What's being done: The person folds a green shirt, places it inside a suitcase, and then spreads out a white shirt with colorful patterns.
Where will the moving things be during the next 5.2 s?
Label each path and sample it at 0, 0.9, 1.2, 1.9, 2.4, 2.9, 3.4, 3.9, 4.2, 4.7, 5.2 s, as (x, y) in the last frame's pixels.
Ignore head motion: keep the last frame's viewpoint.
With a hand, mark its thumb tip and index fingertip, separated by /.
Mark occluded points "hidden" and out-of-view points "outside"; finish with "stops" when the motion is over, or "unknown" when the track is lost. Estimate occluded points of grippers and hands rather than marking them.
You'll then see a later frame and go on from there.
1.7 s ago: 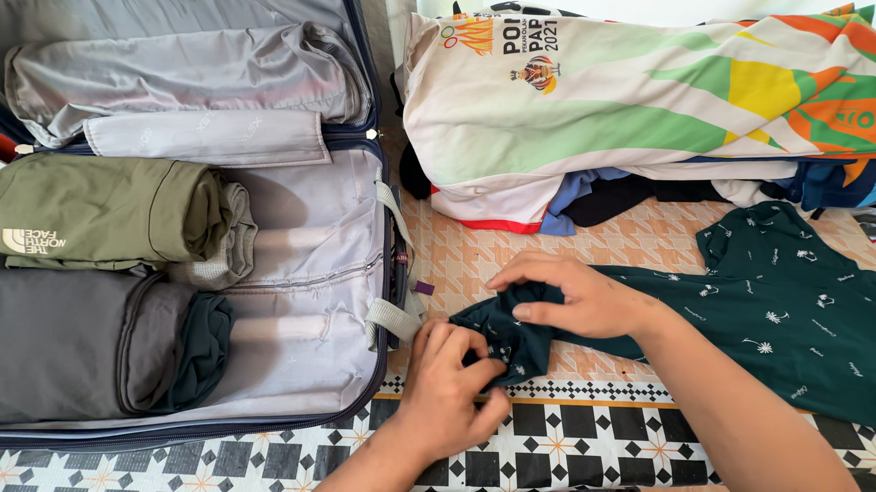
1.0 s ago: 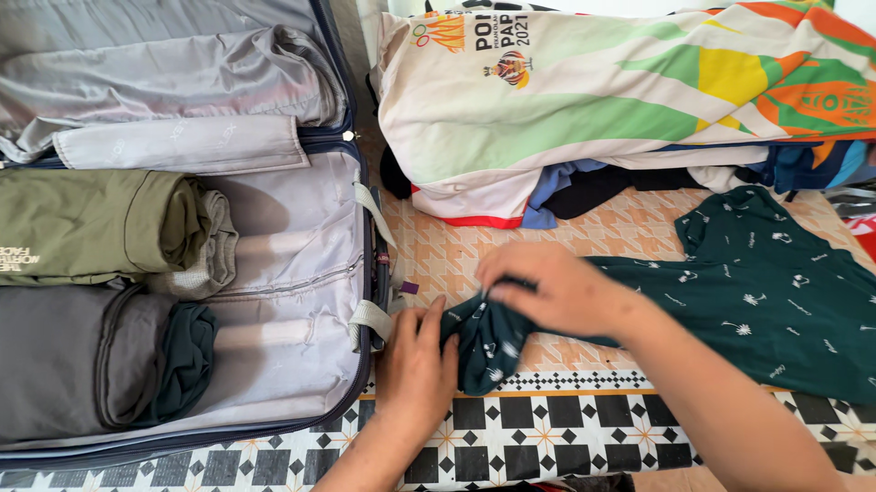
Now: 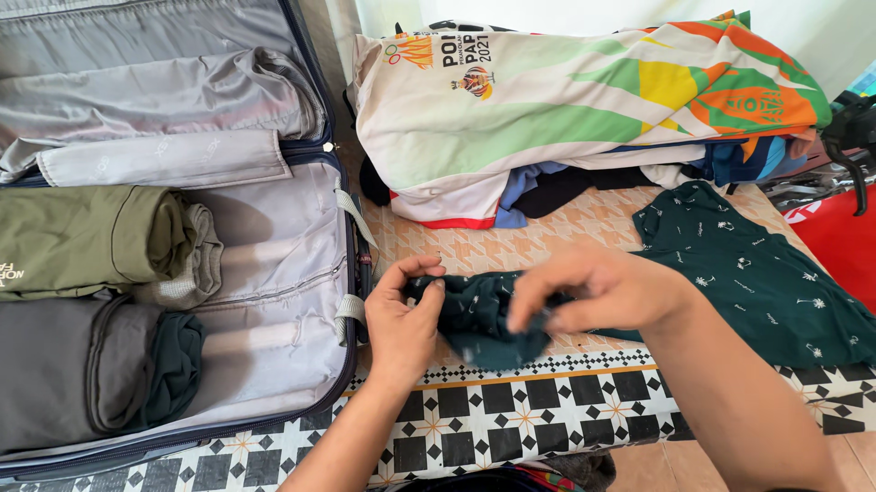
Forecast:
dark green shirt with white palm print: (677, 267) (659, 287) (656, 284) (670, 266) (677, 266) (683, 260) (669, 276) (584, 293) (611, 288) (601, 303) (610, 294)
left hand: (438, 282)/(434, 263) (441, 276)/(444, 268) (437, 270)/(439, 264) (440, 271)/(443, 263) (459, 281)/(461, 275) (449, 269)/(452, 261) (442, 268)/(441, 250) (451, 345)/(451, 323) (412, 397)/(420, 385) (379, 415)/(381, 363) (507, 388)/(500, 364)
right hand: (555, 331)/(529, 326) (493, 294)/(477, 281) (487, 301)/(466, 294) (495, 295)/(480, 288) (485, 304)/(483, 281) (483, 281)/(467, 274) (459, 259)/(445, 243) (465, 189)/(453, 174) (412, 230)/(408, 217) (403, 257)/(390, 237) (649, 330)/(661, 317)

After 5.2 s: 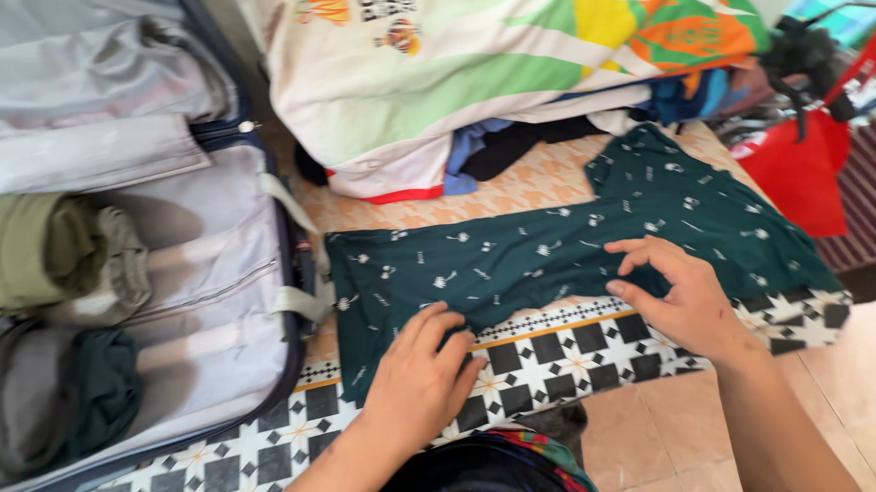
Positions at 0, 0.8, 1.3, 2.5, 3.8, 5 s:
dark green shirt with white palm print: (575, 253) (586, 271) (590, 277) (608, 259) (581, 275) (568, 269)
left hand: (479, 362)/(468, 339) (462, 313)/(449, 311) (469, 357)/(427, 264) (603, 314)/(585, 256) (508, 235)/(489, 223) (487, 217)/(484, 211)
right hand: (615, 284)/(626, 270) (682, 273)/(685, 280) (690, 275)/(728, 208) (615, 170)/(618, 161) (666, 245)/(698, 200) (562, 223)/(577, 205)

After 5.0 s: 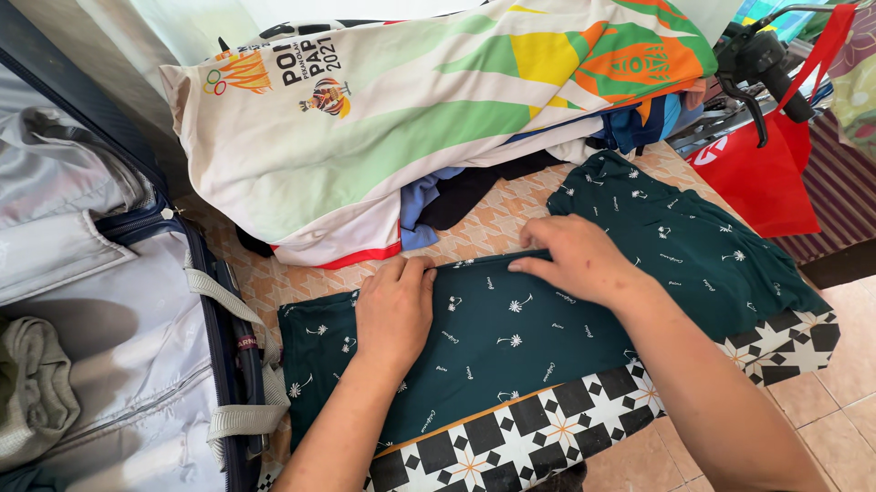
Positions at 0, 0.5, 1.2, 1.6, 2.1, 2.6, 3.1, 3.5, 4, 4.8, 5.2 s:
dark green shirt with white palm print: (527, 314) (532, 312) (565, 314) (563, 310) (562, 311) (562, 311) (558, 313) (562, 313) (561, 307) (563, 305) (561, 293)
left hand: (433, 272)/(429, 265) (422, 271)/(412, 265) (533, 350)/(498, 289) (572, 405)/(546, 308) (559, 379)/(534, 301) (555, 381)/(528, 303) (556, 381)/(529, 304) (573, 386)/(552, 315) (567, 390)/(551, 321) (563, 392)/(546, 320) (576, 365)/(560, 302)
right hand: (514, 266)/(528, 243) (517, 258)/(534, 236) (618, 239)/(630, 207) (695, 266)/(725, 226) (657, 274)/(710, 222) (723, 222)/(725, 217) (713, 210)/(716, 208) (766, 250)/(775, 246) (778, 230)/(783, 226) (635, 171)/(635, 155) (665, 174)/(665, 161)

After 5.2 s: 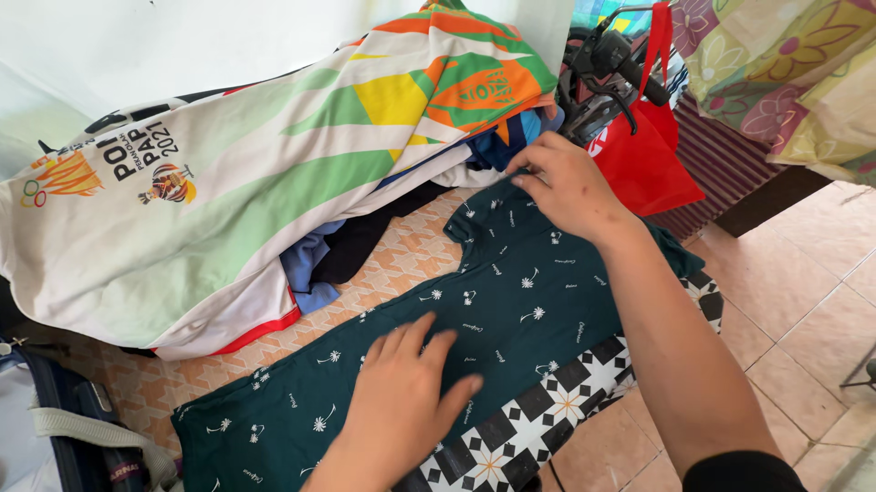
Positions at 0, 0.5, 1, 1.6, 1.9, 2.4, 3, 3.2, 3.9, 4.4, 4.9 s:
dark green shirt with white palm print: (458, 314) (458, 331) (486, 353) (475, 353) (479, 360) (478, 364) (430, 345) (428, 345) (423, 343) (419, 343) (394, 378)
left hand: (476, 387)/(451, 327) (495, 235)/(474, 201) (523, 280)/(516, 264) (462, 293)/(460, 284) (469, 308)/(462, 280) (478, 313)/(469, 292) (537, 349)/(516, 283) (537, 346)/(514, 288) (534, 345)/(513, 288) (537, 344)/(523, 298) (487, 304)/(493, 290)
right hand: (517, 182)/(514, 171) (560, 204)/(557, 193) (615, 232)/(607, 220) (529, 264)/(538, 234) (489, 297)/(496, 236) (481, 309)/(485, 250) (514, 269)/(523, 218) (564, 237)/(567, 199) (608, 237)/(645, 227) (615, 243)/(625, 226) (520, 286)/(525, 257)

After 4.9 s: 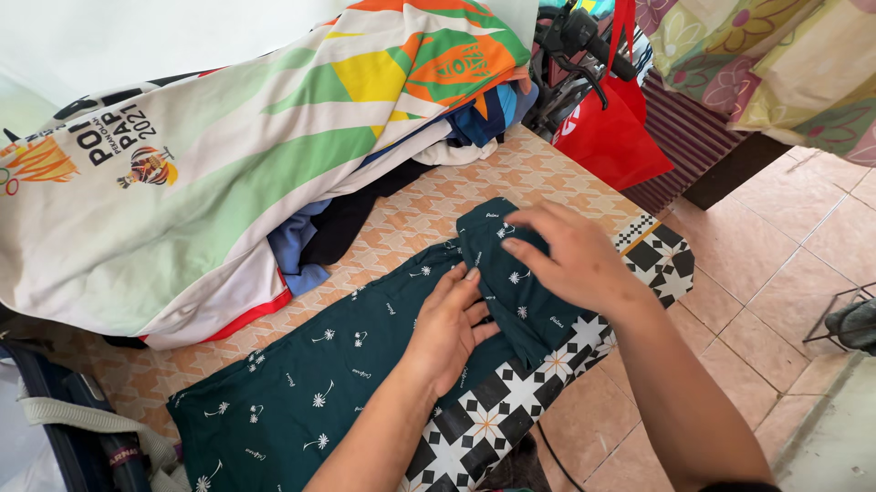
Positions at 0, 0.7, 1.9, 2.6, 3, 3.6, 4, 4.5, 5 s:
dark green shirt with white palm print: (383, 348) (380, 348) (421, 333) (335, 373) (338, 369) (386, 381) (387, 378) (391, 380) (360, 360)
left hand: (472, 269)/(477, 259) (503, 316)/(468, 258) (448, 342)/(413, 294) (400, 294)/(406, 286) (412, 314)/(392, 296) (402, 297)/(384, 269) (397, 296)/(381, 281) (398, 292)/(379, 276) (450, 247)/(438, 242)
right hand: (504, 250)/(507, 222) (475, 270)/(473, 214) (540, 228)/(548, 214) (417, 351)/(419, 318) (442, 341)/(435, 272) (436, 368)/(428, 284) (446, 414)/(436, 401) (473, 419)/(455, 401) (515, 349)/(505, 336)

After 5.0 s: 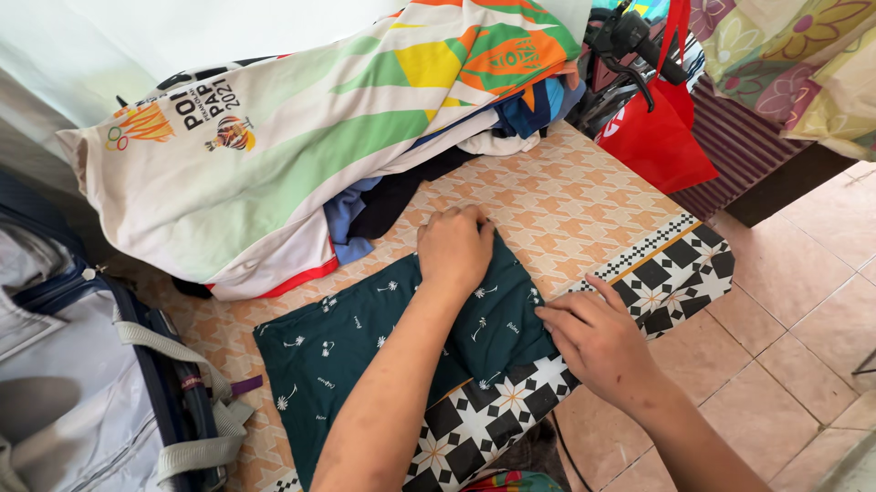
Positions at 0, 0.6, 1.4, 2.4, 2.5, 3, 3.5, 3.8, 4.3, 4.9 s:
left hand: (492, 223)/(480, 217) (470, 205)/(459, 205) (512, 286)/(499, 247) (490, 360)/(485, 343) (492, 360)/(484, 342) (483, 347)/(479, 333) (484, 360)/(486, 350) (484, 361)/(487, 351) (483, 360)/(485, 348) (483, 358)/(482, 356)
right hand: (549, 327)/(541, 312) (567, 330)/(556, 319) (567, 334)/(553, 295) (530, 346)/(528, 326) (537, 331)/(536, 315) (531, 345)/(528, 323) (538, 337)/(538, 315) (547, 327)/(545, 313) (545, 324)/(532, 306) (546, 320)/(541, 309)

